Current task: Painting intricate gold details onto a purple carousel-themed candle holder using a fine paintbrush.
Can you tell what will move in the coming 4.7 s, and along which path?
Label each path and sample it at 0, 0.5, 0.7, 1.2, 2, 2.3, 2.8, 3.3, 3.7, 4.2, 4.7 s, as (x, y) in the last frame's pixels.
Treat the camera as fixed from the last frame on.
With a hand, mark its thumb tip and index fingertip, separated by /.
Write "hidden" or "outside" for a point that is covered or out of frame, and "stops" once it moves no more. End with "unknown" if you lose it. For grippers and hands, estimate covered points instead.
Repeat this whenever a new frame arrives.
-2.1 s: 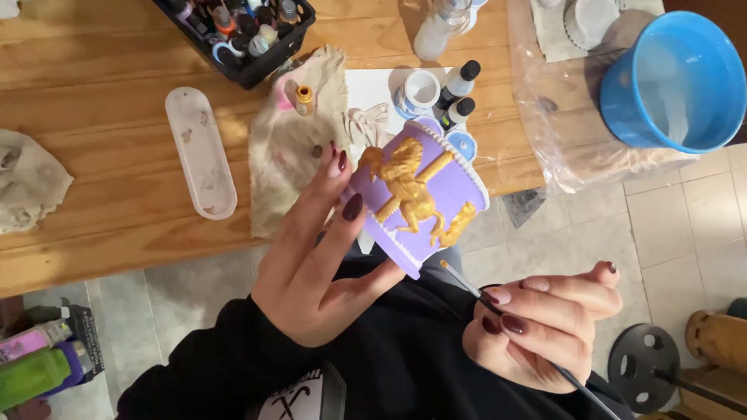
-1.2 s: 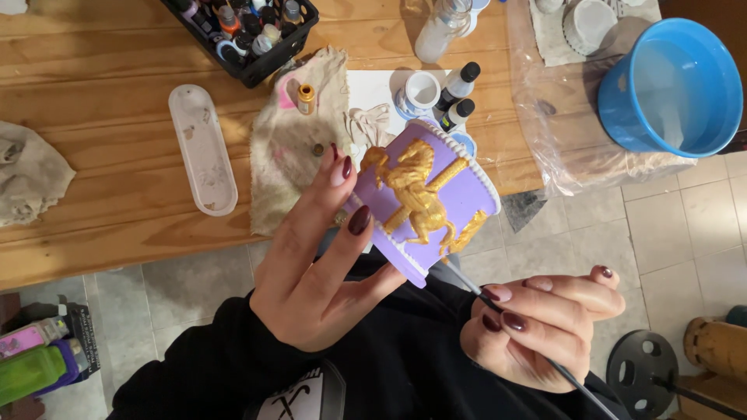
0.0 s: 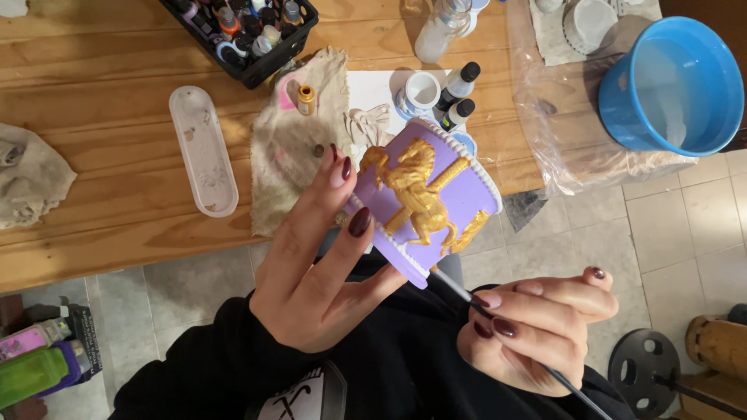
purple carousel candle holder: (425, 202) (425, 201) (424, 202) (420, 200) (420, 199) (420, 196) (418, 254) (376, 196) (269, 210) (285, 217) (292, 220)
fine black-handled paintbrush: (521, 342) (528, 340) (525, 338) (523, 336) (534, 331) (584, 330) (491, 174) (434, 147) (387, 144) (347, 170) (343, 174)
left hand: (413, 253)/(369, 214) (413, 256)/(372, 211) (412, 255)/(368, 210) (408, 258)/(363, 208) (407, 261)/(367, 207) (413, 262)/(353, 178) (368, 281)/(410, 201) (378, 246)/(354, 170) (282, 243)/(244, 194) (298, 239)/(266, 204) (302, 244)/(272, 202)
right hand: (479, 305)/(506, 324) (489, 304)/(518, 324) (483, 306)/(512, 326) (480, 303)/(509, 323) (494, 295)/(520, 310) (560, 312)/(582, 313) (479, 285)/(461, 176) (399, 252)/(402, 142) (378, 147)/(367, 155) (342, 178)/(340, 175) (341, 179)/(340, 177)

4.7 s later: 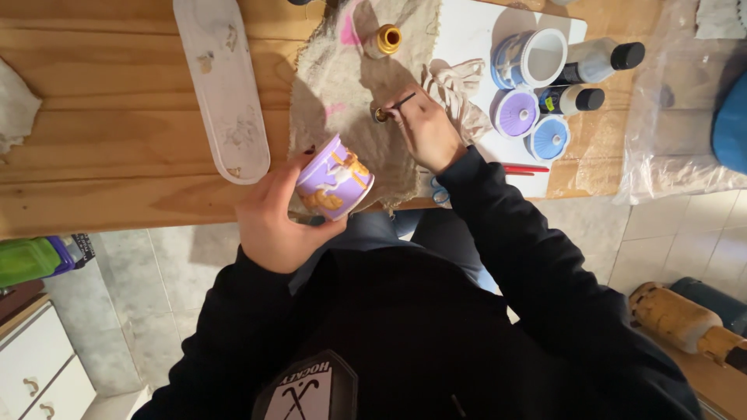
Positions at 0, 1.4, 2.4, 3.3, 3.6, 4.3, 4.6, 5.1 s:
purple carousel candle holder: (334, 180) outside outside outside outside stops
fine black-handled paintbrush: (397, 105) outside outside outside outside outside outside outside
left hand: (342, 210)/(311, 153) outside outside outside outside outside outside outside
right hand: (393, 112)/(392, 108) outside outside outside outside outside outside outside

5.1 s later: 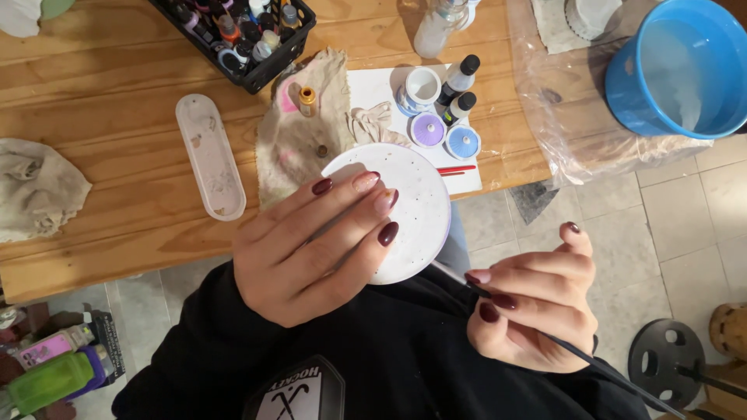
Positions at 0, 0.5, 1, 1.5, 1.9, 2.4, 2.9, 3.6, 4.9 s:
purple carousel candle holder: (383, 213) (382, 209) (378, 208) (376, 205) (369, 206) (372, 207) (364, 205) (367, 200) (367, 195)
fine black-handled paintbrush: (551, 338) (545, 316) (518, 320) (534, 331) (540, 327) (543, 327) (527, 326) (500, 238) (517, 332)
left hand: (366, 234)/(380, 232) (381, 258)/(357, 212) (386, 256)/(354, 192) (380, 247)/(355, 214) (363, 222)/(368, 227) (365, 224)/(371, 229) (361, 225)/(364, 226) (369, 232)/(350, 207) (361, 210)/(369, 212)
right hand: (492, 294)/(519, 297) (497, 276)/(521, 277) (476, 278)/(496, 283) (477, 285)/(502, 291) (484, 278)/(510, 280) (480, 281)/(508, 285) (478, 282)/(505, 288) (477, 252)/(474, 243) (482, 307)/(496, 296)

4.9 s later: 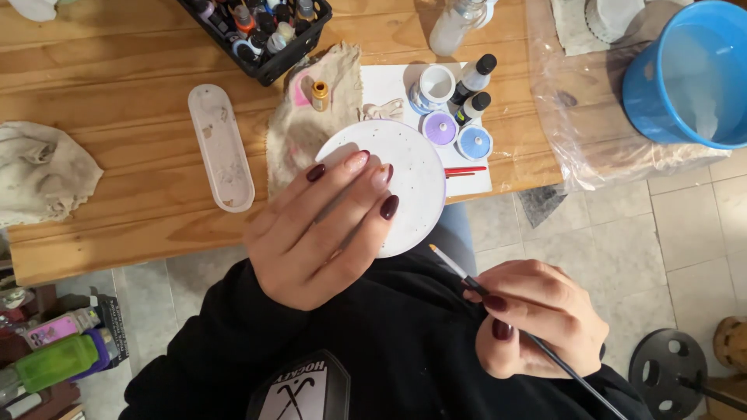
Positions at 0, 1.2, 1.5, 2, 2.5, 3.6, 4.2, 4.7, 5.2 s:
purple carousel candle holder: (381, 188) (386, 199) (387, 202) (391, 203) (395, 201) (395, 198) (388, 194) stops
fine black-handled paintbrush: (529, 334) (565, 299) (564, 297) (565, 301) (568, 301) (565, 311) (546, 328) (541, 328) (541, 321)
left hand: (374, 203)/(382, 205) (374, 220)/(388, 225) (375, 222)/(391, 224) (374, 229)/(395, 226) (380, 218)/(394, 223) (383, 217)/(398, 219) (381, 213)/(394, 213) (382, 210)/(390, 213) (375, 222)/(372, 192)
right hand: (494, 306)/(508, 295) (538, 286)/(533, 265) (532, 283)/(527, 262) (530, 285)/(525, 264) (527, 286)/(520, 265) (514, 295)/(508, 273) (508, 307)/(509, 285) (506, 301)/(502, 279) (503, 302)/(501, 278)

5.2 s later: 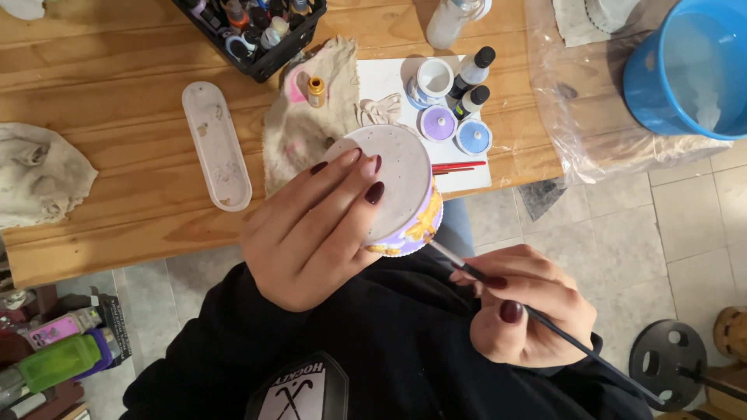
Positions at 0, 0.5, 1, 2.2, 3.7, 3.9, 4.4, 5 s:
purple carousel candle holder: (383, 192) (389, 195) (397, 212) (391, 213) (393, 205) (393, 204) (348, 191) (320, 231)
fine black-handled paintbrush: (542, 320) (501, 293) (519, 216) (505, 243) (516, 299) (518, 300) (590, 215) (368, 154)
left hand: (373, 222)/(368, 191) (388, 236)/(368, 179) (400, 249)/(357, 174) (397, 249)/(358, 168) (396, 237)/(354, 170) (396, 239)/(355, 172) (349, 244)/(323, 171) (306, 234)/(303, 211)
right hand: (503, 300)/(501, 276) (506, 300)/(501, 278) (513, 220)/(502, 215) (485, 248)/(499, 236) (510, 290)/(499, 272) (505, 290)/(500, 273) (579, 208)/(588, 199) (359, 164)/(356, 160)

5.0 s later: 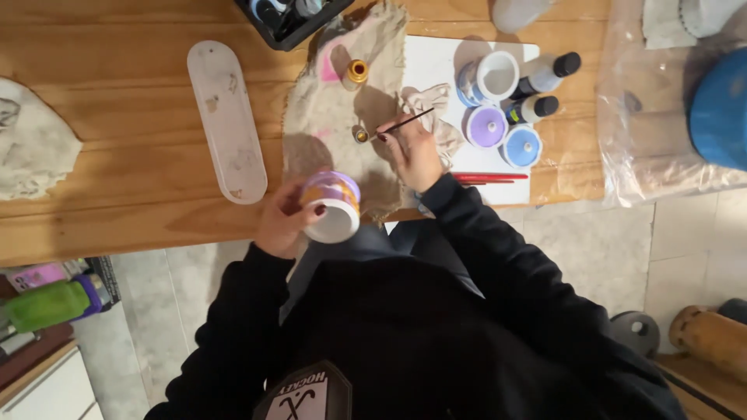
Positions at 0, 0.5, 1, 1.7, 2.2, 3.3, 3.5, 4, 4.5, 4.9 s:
purple carousel candle holder: (330, 207) (351, 210) (351, 212) (387, 246) (421, 324) stops
fine black-handled paintbrush: (399, 125) (392, 130) (387, 134) (557, 232) (651, 347) (640, 342) (641, 342) (641, 344) stops
left hand: (315, 210)/(311, 179) (342, 216)/(339, 178) (344, 217)/(340, 181) (377, 291)/(385, 196) (443, 383)/(446, 274) (456, 388)/(446, 274) (458, 394)/(448, 277) (459, 388)/(445, 277) (452, 383)/(440, 274) (448, 382)/(444, 270)
right hand: (386, 136)/(383, 130) (375, 135)/(375, 130) (377, 137)/(373, 133) (520, 245)/(525, 232) (543, 335)/(551, 323) (536, 325)/(546, 313) (536, 328)/(545, 313) (537, 329)/(548, 315) (534, 329)/(543, 314) (534, 331)/(540, 317)

